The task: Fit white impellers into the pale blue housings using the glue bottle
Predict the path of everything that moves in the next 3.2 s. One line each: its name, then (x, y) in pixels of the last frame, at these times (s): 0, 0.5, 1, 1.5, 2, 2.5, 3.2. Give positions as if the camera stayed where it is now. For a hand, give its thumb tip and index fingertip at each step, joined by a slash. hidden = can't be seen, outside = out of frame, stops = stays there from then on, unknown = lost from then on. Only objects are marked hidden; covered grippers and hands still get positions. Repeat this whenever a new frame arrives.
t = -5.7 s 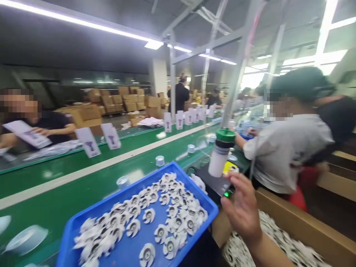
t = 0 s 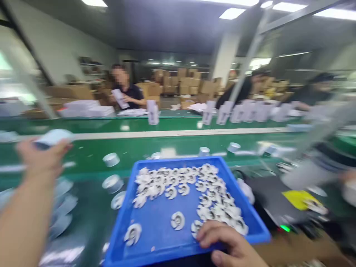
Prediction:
white glue bottle with green cap: (314, 163) (314, 163) (309, 179) (316, 206) (300, 200) (291, 197) (291, 197)
pale blue housing: hidden hidden hidden (242, 260) (229, 259) (151, 208) (148, 211)
right hand: (216, 261)/(204, 250) (332, 181)/(337, 170) (328, 180)/(282, 164) unknown

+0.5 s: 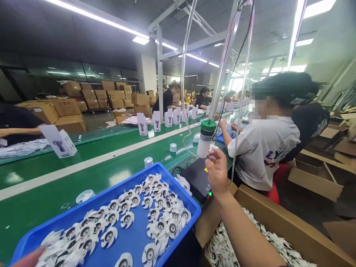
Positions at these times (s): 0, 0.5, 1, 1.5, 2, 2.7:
white glue bottle with green cap: (206, 139) (197, 161) (172, 189) (179, 186) (183, 183) (183, 183)
right hand: (205, 158)/(208, 149) (196, 161)/(184, 158) (186, 187)/(159, 174) unknown

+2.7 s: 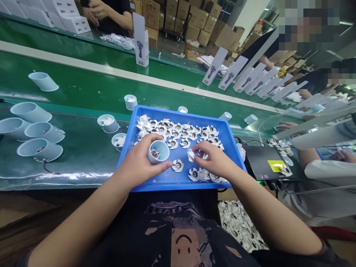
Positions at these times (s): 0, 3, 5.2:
white glue bottle with green cap: (328, 133) (353, 143) (282, 161)
pale blue housing: (159, 152) (107, 91) (107, 91)
pale blue housing: (43, 81) (202, 151) (117, 139)
left hand: (170, 161)/(163, 140) (189, 156)/(188, 134) (136, 142)/(126, 124)
right hand: (190, 157)/(190, 154) outside/(324, 126) (171, 156)/(167, 150)

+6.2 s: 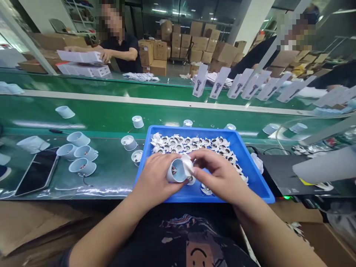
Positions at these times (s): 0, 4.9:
pale blue housing: (177, 171) (138, 121)
pale blue housing: (65, 112) (210, 174)
left hand: (185, 177)/(182, 160) (205, 190)/(200, 165)

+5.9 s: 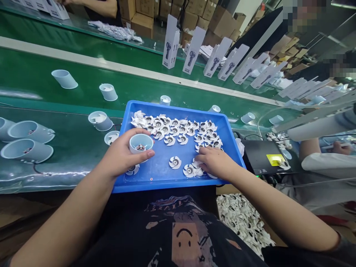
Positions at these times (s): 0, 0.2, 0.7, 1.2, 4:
white glue bottle with green cap: (334, 126) (334, 126) (334, 126) hidden outside
pale blue housing: (141, 145) (138, 141) (171, 167) (160, 163) (97, 91)
pale blue housing: (65, 79) (65, 79) (65, 79) (65, 79) (197, 166)
white impeller: (199, 164) (196, 161) (189, 159) (162, 161) hidden
left hand: (158, 151)/(149, 136) (155, 149)/(142, 129) (178, 176)/(177, 155) (169, 168)/(168, 150) (200, 181)/(208, 143)
right hand: (200, 166)/(198, 162) (195, 163)/(195, 161) (189, 164)/(182, 157) (160, 162)/(158, 159) outside/(340, 112)

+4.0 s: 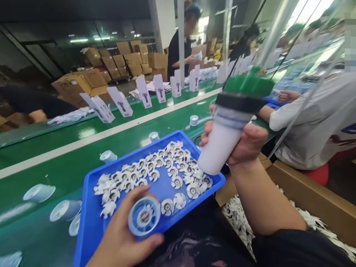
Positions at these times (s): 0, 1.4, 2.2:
white glue bottle with green cap: (229, 126) (217, 148) (217, 148)
pale blue housing: (145, 216) (112, 211) (121, 220)
left hand: (155, 229)/(145, 186) (123, 210)/(113, 196) (130, 222)/(115, 208)
right hand: (244, 124)/(210, 110) (171, 198)/(166, 193) (117, 221)/(109, 215)

